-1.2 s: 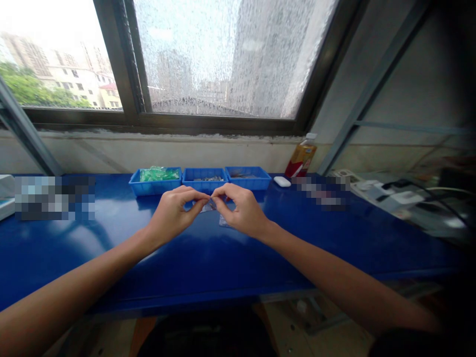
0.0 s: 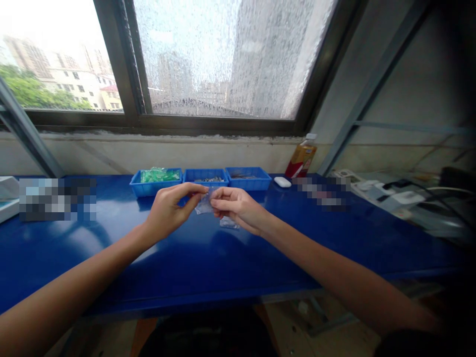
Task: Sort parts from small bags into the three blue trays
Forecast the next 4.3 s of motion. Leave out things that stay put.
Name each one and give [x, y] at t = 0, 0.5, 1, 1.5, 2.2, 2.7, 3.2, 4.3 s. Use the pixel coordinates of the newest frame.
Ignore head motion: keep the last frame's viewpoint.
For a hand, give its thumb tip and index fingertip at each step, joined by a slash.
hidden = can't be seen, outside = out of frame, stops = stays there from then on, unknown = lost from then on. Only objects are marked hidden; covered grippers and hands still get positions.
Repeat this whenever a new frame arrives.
small clear parts bag: [229, 222] [229, 222] [216, 217] [211, 208] [207, 195] [208, 200] [225, 174] hidden
small clear parts bag: hidden hidden hidden hidden [203, 209] [203, 209] [205, 207] [210, 198]
left hand: [201, 196]/[206, 190] [213, 219]/[215, 209] [214, 226]/[215, 220] [206, 211]/[216, 204] [205, 195]/[203, 196] [204, 190]/[208, 206] [204, 200]/[203, 197] [209, 200]/[210, 204]
right hand: [210, 203]/[211, 203] [236, 173]/[240, 166] [219, 209]/[214, 214] [211, 213]/[210, 213] [215, 201]/[210, 205] [216, 202]/[206, 200] [230, 180]/[223, 179] [216, 197]/[211, 188]

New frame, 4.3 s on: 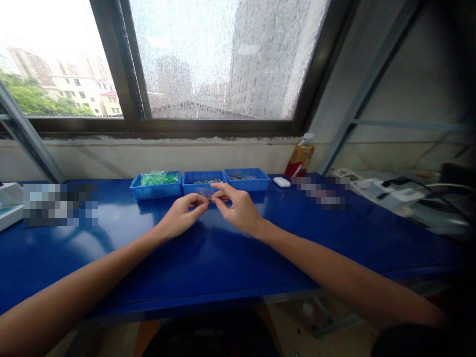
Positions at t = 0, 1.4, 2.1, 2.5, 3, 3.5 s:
blue plastic tray: [202, 180] [202, 180] [207, 197] [207, 200] [212, 192] [208, 188]
small clear parts bag: [209, 200] [272, 150] hidden hidden hidden hidden
pile of metal cylinders: [207, 181] [207, 181] [207, 199] [207, 202] [210, 194] hidden
bunch of clear parts bags: hidden [243, 177] [251, 181] stops
left hand: [207, 202]/[209, 206] [211, 224]/[215, 222] [199, 188]/[194, 192] [208, 218]/[200, 205] [207, 198]/[205, 186] [204, 172]/[200, 170]
right hand: [214, 199]/[209, 190] [269, 157]/[267, 152] [259, 181]/[262, 181] [266, 174]/[268, 167] [215, 193]/[214, 188] [209, 180]/[205, 172]

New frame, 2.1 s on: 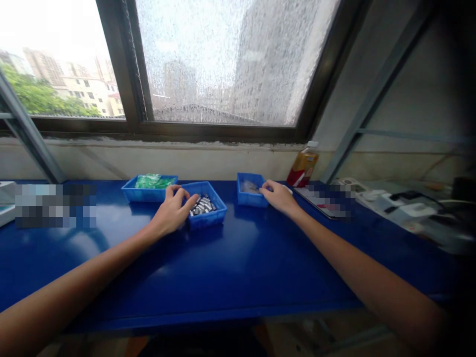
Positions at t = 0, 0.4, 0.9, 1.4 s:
blue plastic tray: [202, 204] [202, 208] [207, 199] [204, 194]
left hand: [196, 194]/[190, 198] [203, 225]/[197, 211] [203, 205]/[202, 191] [201, 177]/[198, 175]
right hand: [259, 188]/[261, 188] [265, 181]/[269, 174] [212, 199]/[211, 194] [206, 186]/[203, 177]

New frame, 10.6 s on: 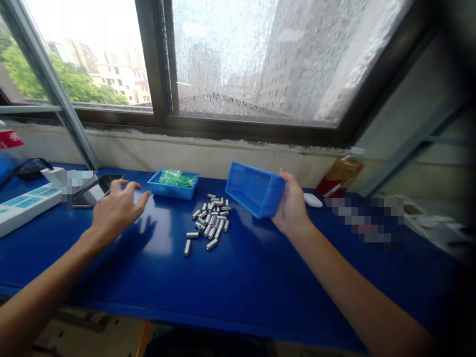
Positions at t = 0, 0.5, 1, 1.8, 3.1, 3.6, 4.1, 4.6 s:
blue plastic tray: [254, 189] [255, 205] [248, 214] [241, 172] [231, 191] [229, 187] stops
blue plastic tray: hidden [256, 167] [256, 167] [256, 167] [256, 167] [276, 192] [269, 177] [213, 167]
pile of metal cylinders: [210, 222] [210, 222] [210, 222] [207, 219] [206, 229] [222, 231] [216, 230] [207, 240]
bunch of clear parts bags: hidden hidden [240, 154] [240, 154] [240, 154] [270, 190] [267, 181] [210, 210]
left hand: [152, 193]/[142, 190] [191, 211]/[184, 173] [211, 218]/[218, 171] [227, 177]/[217, 158] [213, 191]/[219, 183] [224, 231]/[228, 211] [217, 202]/[219, 189] [199, 186]/[193, 182]
right hand: [282, 169]/[261, 174] [276, 174]/[263, 180] [262, 178]/[247, 188] [203, 205]/[199, 195] [218, 218]/[210, 207] [280, 195]/[290, 188] [281, 182]/[278, 167] [221, 189]/[206, 180]

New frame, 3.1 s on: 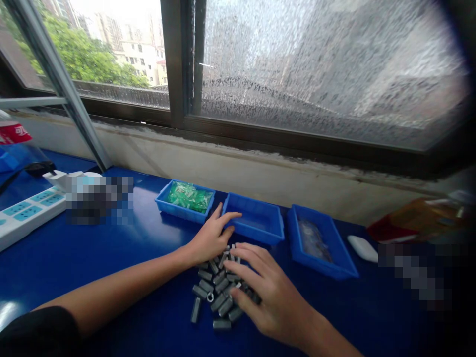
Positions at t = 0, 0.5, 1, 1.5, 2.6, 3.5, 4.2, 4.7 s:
blue plastic tray: [320, 243] [321, 243] [334, 253] [246, 233] [324, 240] [330, 253] stops
blue plastic tray: [186, 202] [186, 202] [186, 202] [186, 202] [187, 203] [186, 204] [184, 205] [179, 211]
pile of metal cylinders: [219, 290] [239, 288] [233, 293] [217, 302] stops
bunch of clear parts bags: [315, 241] [311, 238] [323, 248] [228, 273] [230, 265] stops
bunch of green parts bags: [188, 196] [188, 196] [188, 196] [188, 196] [194, 198] [195, 200] [185, 208] [176, 217]
left hand: [233, 229]/[241, 215] [245, 308]/[251, 267] [240, 267]/[243, 235] [216, 228]/[208, 212] [190, 206]/[190, 188] [200, 213]/[195, 192] [166, 223]/[164, 187] [162, 227]/[154, 181]
right hand: [240, 287]/[228, 264] [325, 245]/[339, 234] [350, 259]/[343, 227] [249, 252]/[229, 231] [326, 224]/[321, 221] [264, 243]/[267, 234] [267, 245]/[269, 234] [265, 248]/[268, 237]

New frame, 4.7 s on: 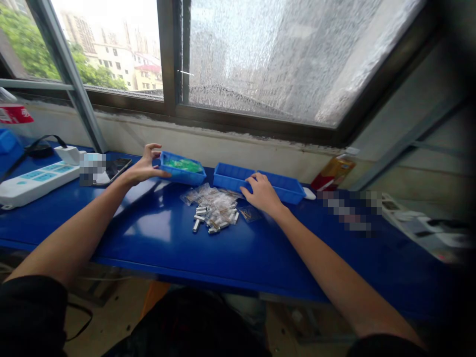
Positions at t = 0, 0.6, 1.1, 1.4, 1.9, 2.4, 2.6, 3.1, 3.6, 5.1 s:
blue plastic tray: [285, 188] [285, 188] [285, 188] [285, 188] [285, 188] [285, 188] [285, 188] [285, 188] [276, 182] [276, 188]
blue plastic tray: [181, 170] [175, 173] [182, 186] [167, 169] [156, 145] [165, 159] [181, 168] [187, 169] [188, 165] [182, 172]
bunch of clear parts bags: [216, 201] [216, 201] [216, 201] [216, 201] [216, 201] [229, 223] [233, 219] stops
bunch of green parts bags: [182, 164] [199, 191] [209, 200] [191, 203] [191, 203] [177, 215] [176, 215] [182, 214] stops
left hand: [171, 175]/[162, 146] [174, 171]/[179, 145] [201, 184]/[214, 175] [185, 157]/[195, 147] [147, 124]/[147, 119] [148, 143]/[151, 140] [162, 157]/[166, 157] [192, 169]/[192, 170] [209, 172]/[212, 162] [210, 183]/[212, 174]
right hand: [243, 187]/[245, 184] [245, 185]/[244, 181] [228, 191]/[224, 187] [225, 193]/[224, 190] [193, 170]/[193, 170] [182, 191]/[185, 187] [185, 193]/[186, 191] [235, 169]/[242, 168] [241, 176]/[243, 175] [243, 187]/[242, 184]

